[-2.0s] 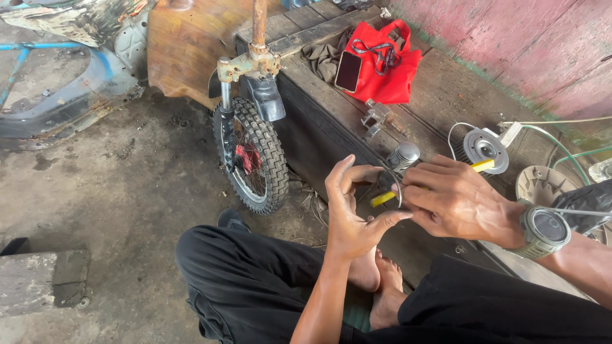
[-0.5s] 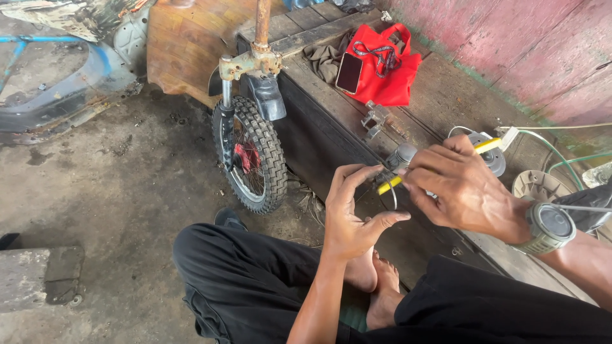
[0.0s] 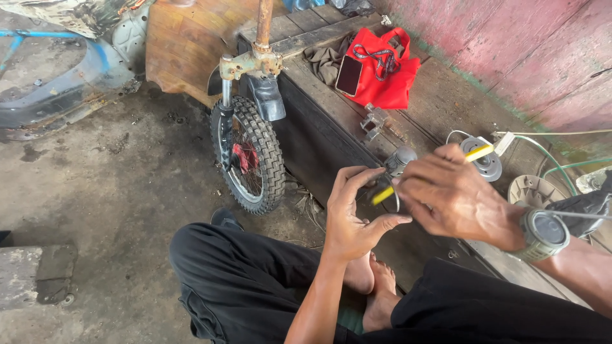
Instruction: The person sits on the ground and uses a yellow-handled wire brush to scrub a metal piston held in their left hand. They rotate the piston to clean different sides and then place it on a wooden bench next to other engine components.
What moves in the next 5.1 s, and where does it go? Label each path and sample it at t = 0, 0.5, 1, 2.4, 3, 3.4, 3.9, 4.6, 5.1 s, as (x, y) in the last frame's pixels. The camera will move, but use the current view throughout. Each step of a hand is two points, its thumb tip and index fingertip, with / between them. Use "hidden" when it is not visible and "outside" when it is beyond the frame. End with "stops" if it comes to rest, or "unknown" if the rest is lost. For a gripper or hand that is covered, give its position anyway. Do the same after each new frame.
yellow-handled wire brush: (385, 194) (384, 196) (392, 177) (386, 178) (380, 184) (386, 176) stops
thin metal piston ring: (393, 194) (390, 194) (384, 189) (383, 187) (383, 187) (381, 183) stops
left hand: (407, 219)/(382, 172) (405, 218)/(378, 169) (404, 212)/(375, 168) (400, 207)/(362, 159) (397, 206)/(360, 158) (395, 203)/(357, 155) (400, 206)/(353, 154) (396, 203)/(346, 152) (397, 204)/(348, 151)
right hand: (399, 191)/(403, 193) (399, 196)/(399, 195) (410, 173)/(408, 175) (400, 173)/(400, 177) (401, 175)/(399, 182) (405, 171)/(402, 176) (402, 175)/(408, 181) (403, 175)/(405, 184) (399, 173)/(404, 180)

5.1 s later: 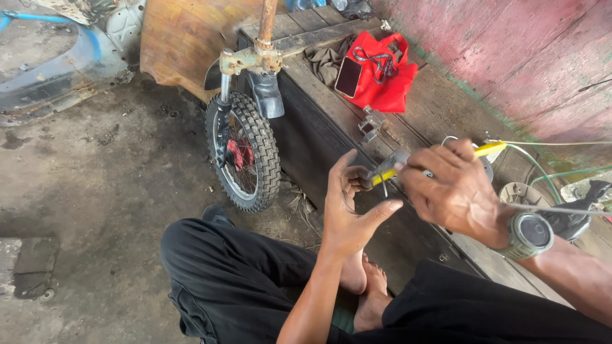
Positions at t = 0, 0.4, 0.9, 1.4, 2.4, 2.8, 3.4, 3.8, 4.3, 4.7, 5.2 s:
yellow-handled wire brush: (388, 175) (388, 178) (388, 176) (379, 185) (390, 174) (379, 189) (377, 189) (379, 181) (378, 188) (385, 174) (381, 185)
right hand: (402, 175)/(407, 182) (402, 178)/(409, 186) (402, 175)/(406, 183) (395, 184)/(402, 191) (404, 177)/(412, 183) (395, 189)/(402, 197) (397, 183)/(397, 184) (398, 176)/(398, 179) (396, 184)/(394, 185) (401, 172)/(400, 173) (398, 181)/(399, 185)

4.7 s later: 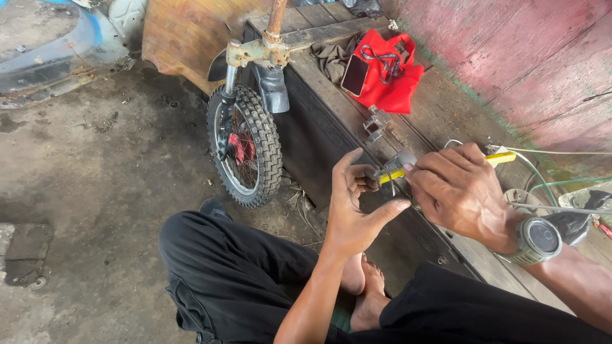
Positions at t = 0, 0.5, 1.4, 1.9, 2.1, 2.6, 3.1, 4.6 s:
yellow-handled wire brush: (395, 175) (389, 185) (396, 178) (388, 191) (396, 180) (394, 180) (386, 191) (396, 178)
left hand: (404, 204)/(362, 152) (406, 206)/(364, 153) (409, 207)/(369, 155) (410, 207)/(385, 172) (408, 206)/(383, 169) (407, 206)/(384, 171) (408, 206)/(382, 169) (406, 207)/(373, 160)
right hand: (411, 174)/(410, 174) (407, 183)/(408, 186) (410, 176)/(411, 178) (407, 191)/(405, 187) (414, 179)/(411, 181) (412, 179)/(408, 180) (410, 187)/(405, 190) (414, 177)/(410, 177)

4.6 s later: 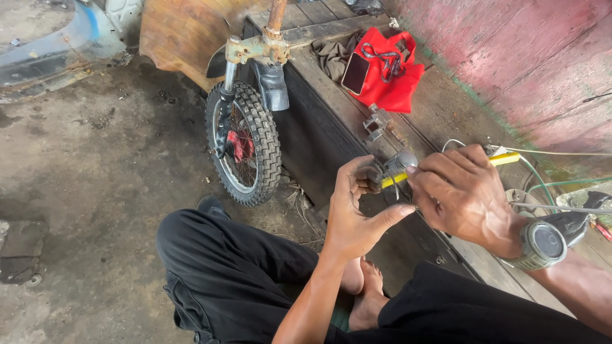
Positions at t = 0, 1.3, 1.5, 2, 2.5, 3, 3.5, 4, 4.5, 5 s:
yellow-handled wire brush: (398, 179) (387, 191) (387, 193) (393, 184) (392, 187) (388, 193) (388, 195) (388, 194) (390, 190) (390, 189)
left hand: (409, 208)/(374, 160) (410, 205)/(384, 174) (411, 206)/(383, 168) (410, 205)/(390, 169) (408, 210)/(388, 166) (407, 209)/(388, 168) (407, 209)/(388, 169) (409, 212)/(389, 170) (409, 215)/(390, 170) (405, 212)/(385, 165)
right hand: (416, 177)/(412, 178) (408, 189)/(403, 189) (406, 191)/(405, 191) (412, 181)/(413, 185) (413, 183)/(413, 187) (408, 191)/(408, 195) (407, 193)/(405, 193) (406, 192)/(409, 195) (407, 188)/(410, 190) (410, 191)/(407, 190)

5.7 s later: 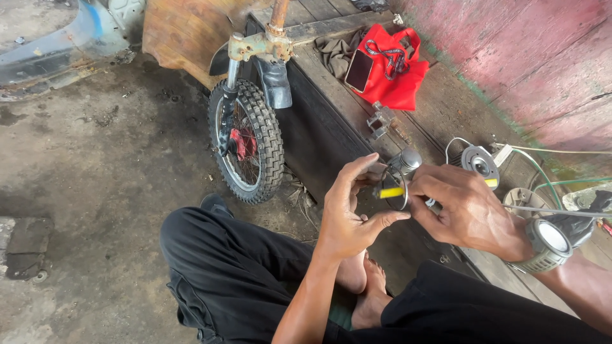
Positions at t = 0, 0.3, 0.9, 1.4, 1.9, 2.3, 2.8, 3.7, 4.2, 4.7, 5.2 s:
left hand: (407, 218)/(376, 157) (409, 220)/(375, 157) (407, 221)/(372, 156) (406, 221)/(370, 154) (406, 222)/(371, 154) (398, 216)/(368, 155) (399, 218)/(365, 151) (400, 224)/(365, 155) (398, 223)/(359, 154) (396, 219)/(360, 153) (394, 215)/(360, 152)
right hand: (414, 197)/(415, 199) (414, 193)/(413, 193) (413, 190)/(409, 185) (412, 190)/(410, 187) (412, 191)/(411, 188) (411, 199)/(405, 191) (415, 196)/(407, 192) (410, 201)/(403, 198) (407, 200)/(410, 204) (402, 186)/(425, 203) (407, 182)/(416, 196)

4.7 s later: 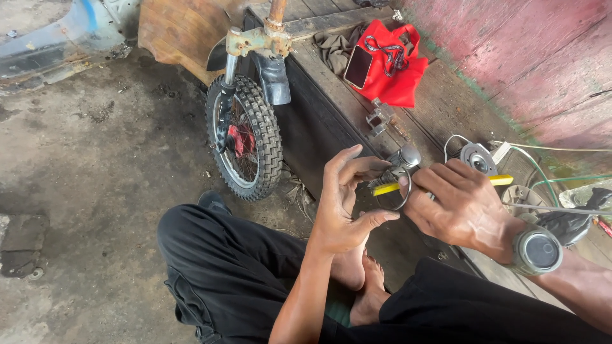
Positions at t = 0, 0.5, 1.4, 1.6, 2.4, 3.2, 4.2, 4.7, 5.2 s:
yellow-handled wire brush: (388, 188) (388, 185) (391, 182) (386, 190) (396, 187) (388, 183) (389, 200) stops
thin metal piston ring: (395, 189) (393, 187) (390, 187) (390, 188) (384, 177) (393, 186) (395, 192) stops
left hand: (397, 217)/(361, 150) (395, 213)/(361, 149) (393, 215)/(357, 150) (393, 215)/(356, 149) (387, 203)/(348, 145) (395, 216)/(356, 148) (397, 221)/(360, 149) (393, 220)/(360, 148) (390, 217)/(361, 148)
right hand: (403, 183)/(426, 200) (408, 179)/(416, 194) (407, 177)/(413, 182) (402, 195)/(411, 195) (412, 192)/(409, 182) (408, 190)/(405, 194) (406, 207)/(400, 200) (405, 208)/(399, 202) (403, 208)/(399, 208)

